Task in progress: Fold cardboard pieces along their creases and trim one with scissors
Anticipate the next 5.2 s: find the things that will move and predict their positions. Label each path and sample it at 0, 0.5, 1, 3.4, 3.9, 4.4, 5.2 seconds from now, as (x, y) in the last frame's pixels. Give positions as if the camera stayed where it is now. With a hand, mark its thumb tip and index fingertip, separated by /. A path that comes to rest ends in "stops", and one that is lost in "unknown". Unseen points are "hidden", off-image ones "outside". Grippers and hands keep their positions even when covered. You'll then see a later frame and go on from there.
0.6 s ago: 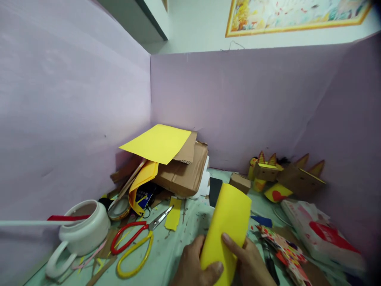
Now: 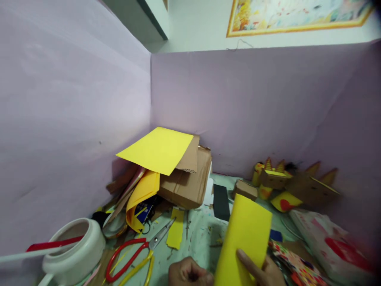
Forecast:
small curled yellow paper: (239, 267) (239, 277) (238, 285) hidden (230, 196) stops
brown cardboard sheet: (188, 156) (188, 156) (188, 156) (214, 224) outside outside outside

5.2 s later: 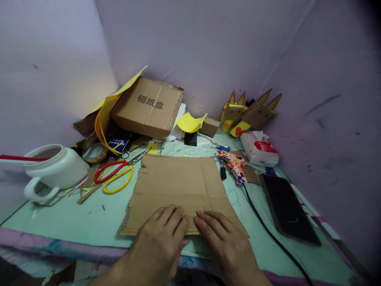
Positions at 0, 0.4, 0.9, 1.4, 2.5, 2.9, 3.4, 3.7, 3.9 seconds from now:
left hand: (180, 235)/(189, 219) (173, 221)/(180, 226) (156, 232)/(169, 224) (157, 228)/(163, 233) (166, 223)/(166, 230) (162, 215)/(160, 219) (164, 231)/(168, 235) (168, 239)/(169, 238) (166, 236)/(168, 244)
right hand: (210, 235)/(192, 221) (206, 221)/(197, 219) (221, 234)/(208, 230) (215, 229)/(209, 232) (205, 222)/(201, 226) (206, 216)/(205, 221) (213, 229)/(207, 234) (208, 237)/(202, 234) (210, 238)/(206, 245)

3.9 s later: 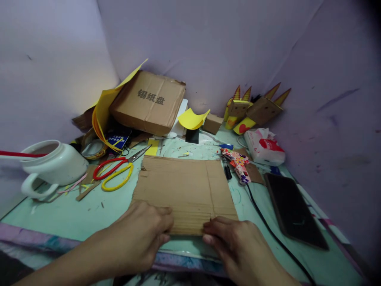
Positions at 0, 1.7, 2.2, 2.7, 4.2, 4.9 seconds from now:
brown cardboard sheet: (183, 193) (183, 203) (181, 200) (180, 188) (176, 184) (179, 181)
left hand: (164, 236)/(166, 244) (170, 229)/(168, 229) unknown
right hand: (210, 239)/(206, 246) (234, 217)/(243, 240) (243, 244)/(224, 228) (231, 221)/(227, 225) (197, 207)/(190, 185) (199, 205)/(191, 185)

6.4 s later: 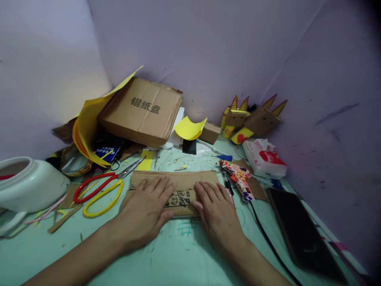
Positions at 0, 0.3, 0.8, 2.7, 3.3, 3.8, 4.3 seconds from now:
left hand: (173, 209)/(175, 185) (172, 210)/(173, 188) (174, 212)/(174, 191) (147, 189)/(145, 174) (148, 186)/(142, 184) (144, 187)/(138, 181) (147, 188)/(137, 181)
right hand: (192, 200)/(194, 184) (190, 212)/(190, 187) (206, 207)/(208, 185) (213, 217)/(215, 194) (223, 204)/(224, 189) (224, 207)/(232, 190) (227, 213)/(234, 185)

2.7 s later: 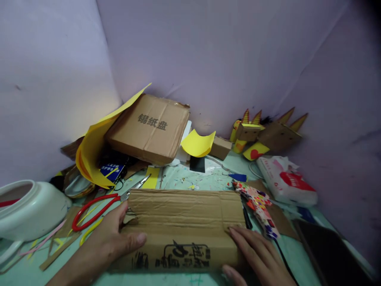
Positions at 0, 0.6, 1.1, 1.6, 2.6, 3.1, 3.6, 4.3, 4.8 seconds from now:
brown cardboard sheet: (183, 231) (186, 232) (186, 232) (188, 236) (194, 236) (193, 236) (193, 238) (193, 236) (200, 235)
left hand: (150, 225)/(150, 199) (152, 217)/(146, 211) (147, 218)/(142, 207) (150, 222)/(140, 209) (149, 219)/(147, 205) (154, 226)/(151, 209) (156, 223)/(149, 209) (157, 223)/(149, 212) (140, 280)/(143, 191)
right hand: (229, 260)/(232, 229) (242, 246)/(242, 222) (245, 252)/(253, 225) (251, 264)/(254, 219) (246, 258)/(250, 219) (239, 257)/(248, 221) (253, 241)/(245, 219) (257, 235)/(245, 221) (268, 234)/(254, 220)

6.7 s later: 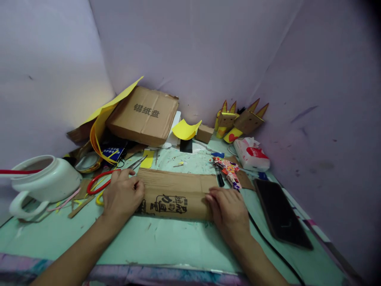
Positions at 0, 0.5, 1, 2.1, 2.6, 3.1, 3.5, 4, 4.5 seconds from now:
left hand: (141, 179)/(141, 189) (163, 207)/(157, 200) (163, 196)/(157, 205) (191, 230)/(192, 203) (186, 229)/(194, 201) (180, 214)/(194, 202) (181, 213)/(193, 201) (177, 222)/(197, 208) (175, 221)/(193, 212)
right hand: (209, 194)/(208, 196) (190, 219)/(198, 199) (190, 220)/(194, 192) unknown

